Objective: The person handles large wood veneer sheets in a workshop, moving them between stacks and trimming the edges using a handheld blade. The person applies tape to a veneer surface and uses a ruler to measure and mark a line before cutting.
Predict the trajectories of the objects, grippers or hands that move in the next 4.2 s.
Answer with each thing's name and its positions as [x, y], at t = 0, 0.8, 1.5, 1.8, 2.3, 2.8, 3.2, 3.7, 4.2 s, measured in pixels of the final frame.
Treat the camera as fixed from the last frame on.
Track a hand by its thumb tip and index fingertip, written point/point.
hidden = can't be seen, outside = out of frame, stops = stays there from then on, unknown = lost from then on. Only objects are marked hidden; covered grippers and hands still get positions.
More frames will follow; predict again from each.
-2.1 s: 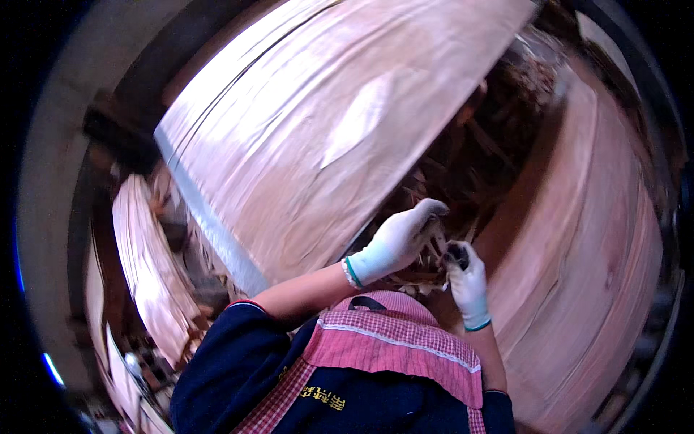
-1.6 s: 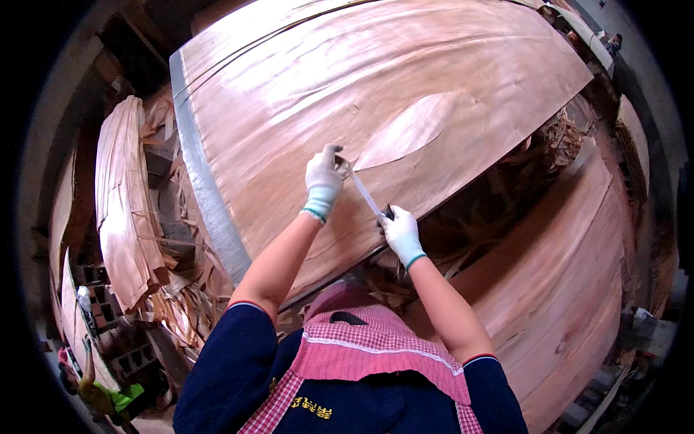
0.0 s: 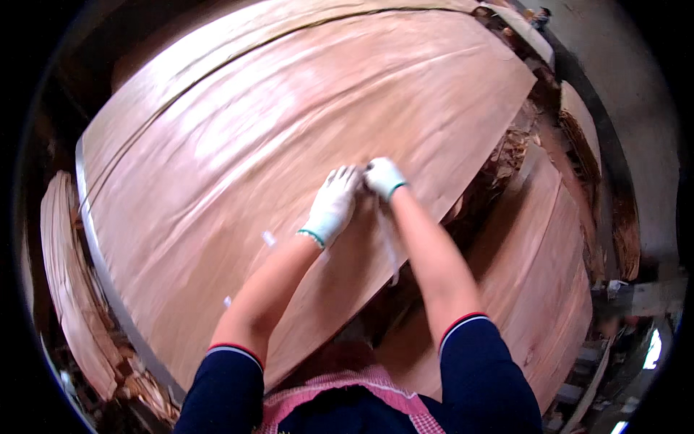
dark handheld blade: [370, 174] [450, 210] [557, 139] [555, 107] [507, 76] [509, 60] [528, 64] [521, 70] [517, 66]
white perforated tape strip: [387, 239] [454, 206] [557, 124] [547, 88] [500, 64] [510, 58] [524, 56] [507, 54] [501, 47]
left hand: [350, 197]/[352, 176] [369, 172]/[363, 163] [549, 112]/[548, 115] [530, 72]/[529, 73] [484, 52]/[482, 50] [489, 59]/[482, 49] [519, 56]/[518, 59] [486, 40]/[485, 40] [478, 32]/[475, 27]
right hand: [354, 170]/[360, 175] [449, 211]/[445, 212] [555, 138]/[553, 137] [553, 105]/[552, 105] [505, 77]/[506, 79] [508, 61]/[509, 62] [527, 62]/[525, 63] [520, 70]/[519, 71] [515, 65]/[515, 67]

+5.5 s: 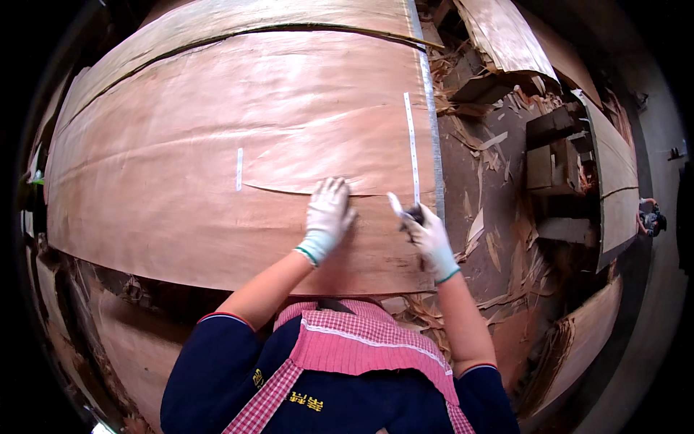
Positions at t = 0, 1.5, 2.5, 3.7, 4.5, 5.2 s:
dark handheld blade: [414, 220] [390, 223] [372, 142] [466, 273] [498, 205] [508, 179]
large patched veneer sheet: [239, 163] [239, 163] [239, 163] [230, 169] [233, 155] [242, 138]
left hand: [356, 207]/[354, 186] [353, 222]/[356, 197] [345, 125]/[346, 102] [362, 282]/[366, 266] [352, 270]/[348, 253] [508, 179]/[499, 159]
right hand: [406, 213]/[407, 218] [367, 215]/[372, 219] [353, 115]/[360, 122] [459, 248]/[442, 250] [493, 235]/[493, 240] [503, 152]/[501, 159]

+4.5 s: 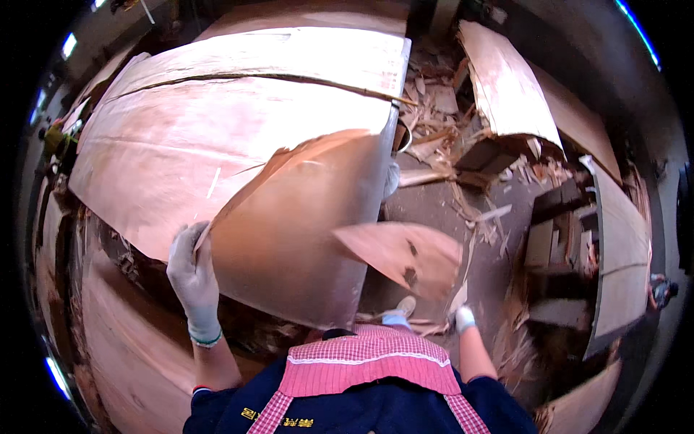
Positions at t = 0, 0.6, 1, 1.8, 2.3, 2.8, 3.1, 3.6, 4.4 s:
dark handheld blade: [445, 268] [477, 247] [486, 189] [410, 91] [397, 94] [395, 96] [392, 89] [442, 104] [538, 135]
large patched veneer sheet: [211, 168] [225, 158] [225, 158] [225, 158] [225, 158] [225, 158] [225, 158] [225, 158] hidden
long thin wooden ruler: [239, 76] [239, 76] [239, 76] [203, 157] [189, 171] [177, 184] [179, 181] [201, 171] hidden
left hand: [205, 240]/[203, 227] [383, 217]/[377, 196] [418, 127]/[417, 131] [369, 174]/[375, 180] [354, 228]/[362, 219] [346, 237]/[348, 234] [347, 241]/[346, 242] [340, 163]/[342, 170] [521, 9]/[520, 19]
right hand: [449, 304]/[448, 309] [475, 218]/[472, 225] [479, 184]/[478, 191] [410, 93]/[411, 99] [385, 88]/[389, 93] [386, 89]/[389, 92] [388, 92]/[390, 96] [432, 104]/[436, 110] [540, 139]/[546, 137]

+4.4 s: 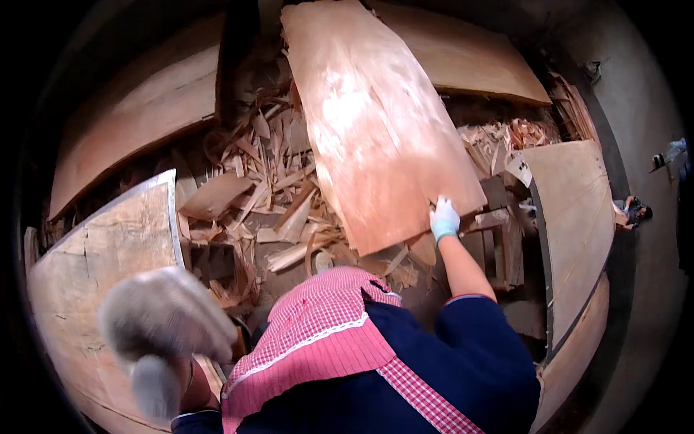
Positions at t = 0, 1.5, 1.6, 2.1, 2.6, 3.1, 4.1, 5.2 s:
dark handheld blade: [433, 207] hidden [306, 45] [350, 98] [279, 12] [123, 54] [67, 155] [81, 188]
long narrow veneer sheet: [374, 125] [231, 50] [219, 59] [196, 83] [140, 120] [106, 154] [112, 236] [148, 250]
left hand: [171, 374]/[212, 341] [182, 71]/[186, 68] [170, 67]/[170, 62] [146, 63]/[147, 62] [88, 128]/[82, 127] [66, 274]/[70, 281] [207, 201]/[214, 221] [288, 173]/[298, 176]
right hand: [437, 215]/[446, 204] [242, 15]/[245, 9] [307, 41]/[311, 42] [348, 76]/[347, 79] [267, 4]/[269, 5] [112, 55]/[113, 56] [55, 172]/[58, 177] [93, 188]/[87, 198]

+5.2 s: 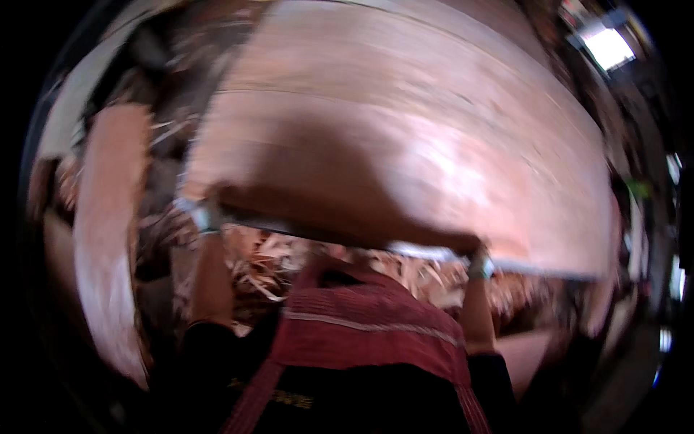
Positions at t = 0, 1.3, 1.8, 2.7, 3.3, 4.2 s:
dark handheld blade: [475, 254] hidden [342, 143] [364, 146] [486, 266] [469, 154]
long narrow veneer sheet: [358, 174] [337, 177] [297, 175] [395, 200] stops
left hand: [202, 194]/[198, 192] [317, 172]/[310, 155] [235, 115]/[230, 110] [335, 142]/[334, 125] [398, 175]/[396, 162] [404, 177]/[402, 164]
right hand: [456, 253]/[465, 244] [385, 233]/[387, 222] [338, 144]/[343, 141] [375, 152]/[376, 149] [490, 263]/[492, 259] [467, 162]/[471, 151]

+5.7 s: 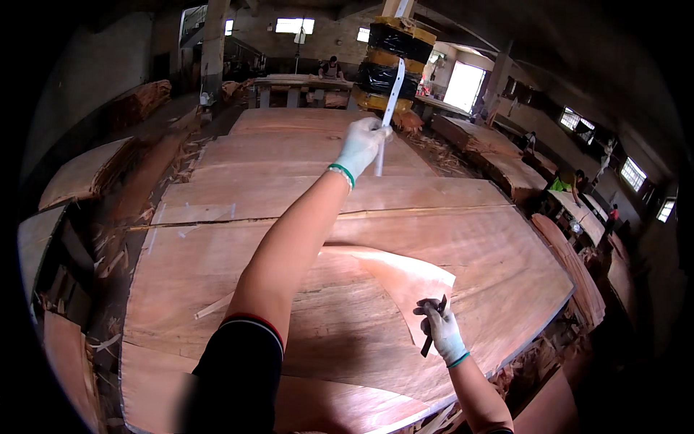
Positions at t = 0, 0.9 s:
dark handheld blade: [433, 328] [445, 288]
tapered veneer offcut strip: [396, 277] [413, 316]
white perforated tape strip: [390, 112] [436, 168]
left hand: [397, 131]/[392, 131] [409, 242]/[421, 247]
right hand: [429, 304]/[422, 304] [432, 258]/[427, 254]

